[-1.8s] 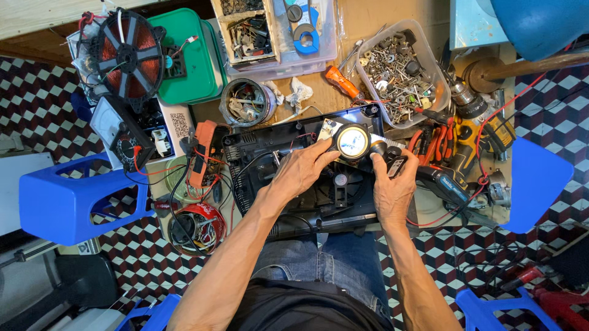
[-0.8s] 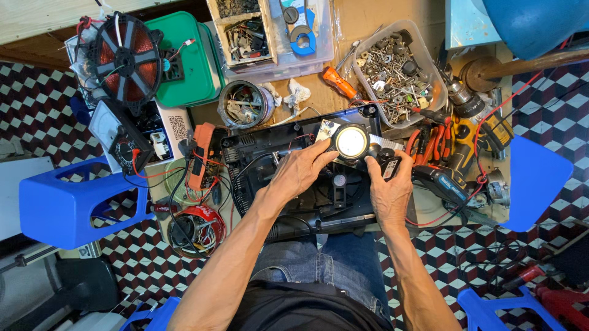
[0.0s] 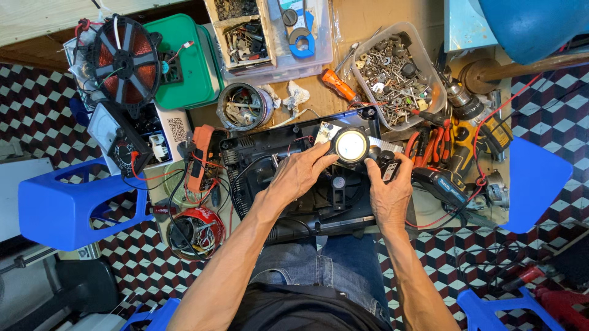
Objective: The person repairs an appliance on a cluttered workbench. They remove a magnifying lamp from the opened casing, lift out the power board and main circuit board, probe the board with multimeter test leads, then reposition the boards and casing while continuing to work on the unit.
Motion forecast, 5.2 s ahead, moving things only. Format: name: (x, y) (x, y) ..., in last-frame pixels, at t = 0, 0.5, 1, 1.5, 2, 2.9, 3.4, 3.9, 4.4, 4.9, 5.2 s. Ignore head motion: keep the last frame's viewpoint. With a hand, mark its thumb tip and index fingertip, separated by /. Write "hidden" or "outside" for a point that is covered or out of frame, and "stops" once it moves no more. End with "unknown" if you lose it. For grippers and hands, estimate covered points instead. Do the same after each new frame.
magnifying glass on helping-hands stand: (351, 145) (343, 142) (341, 138) (342, 133) (345, 127) (359, 134) (358, 137) (362, 135) (363, 136) (384, 121) (381, 121)
black and gold headlamp: (387, 165) (379, 162) (379, 159) (381, 155) (381, 148) (399, 152) (400, 156) (405, 154) (406, 155) (429, 143) (424, 144)
left hand: (333, 158)/(332, 149) (325, 155)/(324, 146) (324, 151)/(325, 140) (325, 147)/(327, 131) (325, 140)/(324, 131) (339, 149)/(337, 139) (341, 151)/(338, 142) (344, 150)/(342, 138) (345, 152)/(340, 141) (362, 137)/(359, 128) (359, 138)/(356, 128)
right hand: (369, 161)/(390, 155) (363, 158)/(384, 152) (362, 155)/(382, 149) (364, 151)/(384, 145) (360, 144)/(381, 139) (381, 147)/(400, 144) (382, 150)/(403, 146) (385, 149)/(406, 145) (386, 149)/(407, 147) (408, 136)/(431, 135) (404, 137)/(427, 136)

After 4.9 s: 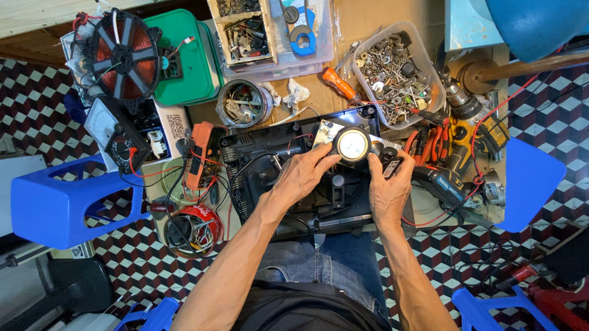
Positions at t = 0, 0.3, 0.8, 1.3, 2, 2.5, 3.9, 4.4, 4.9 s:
magnifying glass on helping-hands stand: (352, 144) (352, 144) (354, 141) (375, 124) (399, 108) (399, 109) (243, 63) (195, 64) (195, 64)
black and gold headlamp: (389, 161) (387, 161) (389, 162) (411, 155) (436, 142) (437, 144) (388, 164) (367, 100) (306, 4)
circuit board with heatsink: (374, 142) (374, 142) (374, 142) (374, 142) (374, 142) (374, 142) (374, 142) (273, 117) (240, 111)
left hand: (336, 157)/(335, 149) (334, 157)/(333, 148) (339, 157)/(337, 146) (375, 130)/(368, 117) (424, 101)/(411, 90) (425, 104)/(411, 92) (230, 64)/(216, 60) (238, 132)/(215, 117) (213, 117)/(183, 91)
right hand: (373, 155)/(392, 154) (370, 156)/(389, 154) (374, 156)/(393, 155) (409, 139)/(436, 140) (458, 118)/(492, 114) (458, 120)/(492, 116) (365, 156)/(395, 144) (326, 82)/(368, 43) (284, 11)/outside

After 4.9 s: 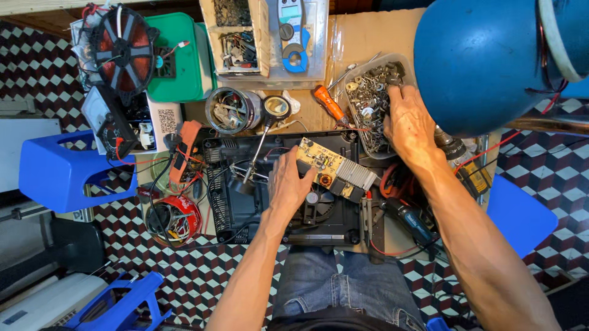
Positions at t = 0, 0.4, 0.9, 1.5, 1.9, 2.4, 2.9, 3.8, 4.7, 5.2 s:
black and gold headlamp: (394, 85) (379, 108) stops
circuit board with heatsink: (335, 170) (341, 166) (340, 168) (349, 160) (349, 160) (348, 163) (346, 167) (342, 171) stops
left hand: (313, 171)/(294, 146) (324, 167)/(309, 139) (329, 169)/(312, 144) (324, 142)/(320, 137) (335, 140)/(344, 135) (331, 150)/(340, 141) (325, 153)/(332, 141) (319, 152)/(326, 144) (312, 152)/(320, 142) (318, 157)/(324, 147)
right hand: (391, 114)/(392, 85) (362, 166)/(377, 150) (366, 170)/(383, 161) (385, 152)/(384, 140) (386, 152)/(383, 138) (376, 156)/(373, 146) (374, 162)/(374, 151) (369, 163)/(371, 157) (363, 162)/(365, 157) (366, 167)/(366, 161)

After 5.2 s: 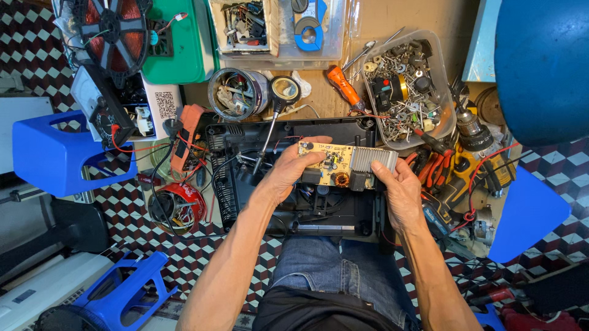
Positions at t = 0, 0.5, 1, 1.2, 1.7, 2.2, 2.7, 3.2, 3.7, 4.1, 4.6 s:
circuit board with heatsink: (346, 165) (348, 165) (345, 168) (344, 169) (342, 175) (340, 194) (337, 188) (336, 190) (341, 189) (355, 178) (359, 178)
left hand: (323, 155)/(329, 141) (323, 155)/(330, 142) (321, 159)/(330, 145) (320, 160)/(328, 146) (320, 174)/(329, 155) (317, 219)/(332, 187) (312, 219)/(329, 194) (317, 219)/(321, 187) (319, 219)/(320, 182) (321, 211)/(295, 182) (340, 195)/(344, 185)
right hand: (377, 165)/(376, 156) (378, 166)/(378, 156) (376, 171)/(376, 159) (374, 171)/(374, 160) (396, 159)/(373, 160) (382, 176)/(366, 166) (389, 189)/(383, 154) (386, 199)/(378, 160) (383, 208)/(387, 158) (392, 205)/(391, 165) (394, 209)/(394, 165)

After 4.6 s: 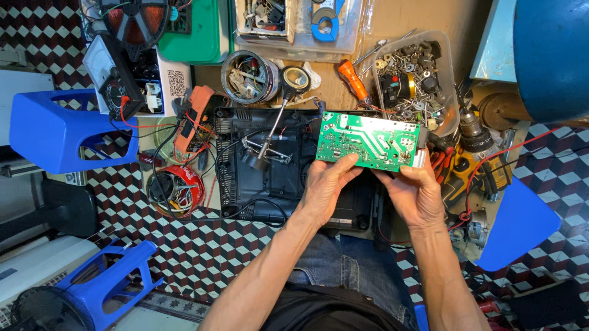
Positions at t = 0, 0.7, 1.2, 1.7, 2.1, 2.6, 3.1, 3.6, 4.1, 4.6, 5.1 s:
circuit board with heatsink: (370, 142) (369, 146) (370, 146) (365, 144) (360, 141) (361, 142) (361, 145) (364, 145) (353, 149) (344, 154) (338, 156)
left hand: (351, 156)/(354, 149) (350, 162)/(353, 153) (350, 164)/(353, 154) (346, 162)/(351, 153) (349, 156)/(346, 143) (353, 143)/(345, 138) (355, 147)/(347, 142) (344, 168)/(345, 156) (337, 166)/(336, 160) (332, 175)/(330, 166) (336, 182)/(332, 176)
right hand: (402, 169)/(404, 131) (401, 174)/(400, 136) (403, 173)/(401, 134) (403, 165)/(401, 134) (407, 156)/(409, 137) (412, 150)/(395, 160) (413, 158)/(400, 153) (399, 173)/(410, 140) (382, 172)/(390, 141) (372, 180)/(389, 155) (553, 221)/(530, 223)

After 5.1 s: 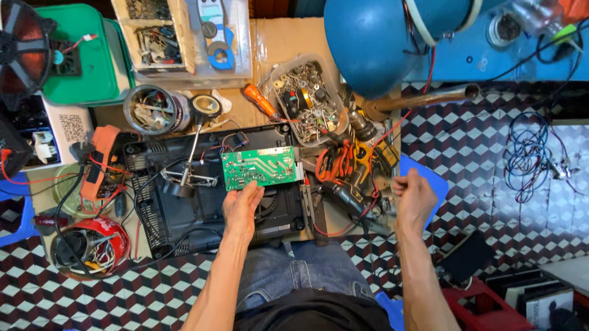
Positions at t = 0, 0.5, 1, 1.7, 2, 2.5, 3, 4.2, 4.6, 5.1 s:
red-lead multimeter test probe: (308, 195) (308, 195) (312, 214) (310, 237) (337, 262) (327, 274) (335, 192) (317, 178) (308, 180) (292, 184)
black-lead multimeter test probe: (304, 200) (304, 200) (304, 200) (303, 203) (322, 237) (200, 181) (220, 159) (224, 173) (229, 172) (235, 169)
left hand: (253, 183)/(251, 180) (257, 199)/(255, 193) (254, 223)/(253, 215) (299, 294)/(301, 282) outside (185, 228)/(194, 217) (215, 172)/(218, 166) (206, 182)/(204, 178) (216, 177)/(211, 174) (228, 174)/(221, 172)
right hand: (410, 172)/(399, 178) (368, 244)/(364, 246) (359, 265)/(354, 265) (333, 316)/(331, 291) (301, 300)/(294, 285) (316, 311)/(320, 303) (312, 195)/(306, 190) (278, 174)/(282, 166) (268, 176)/(271, 168) (256, 181)/(256, 175)

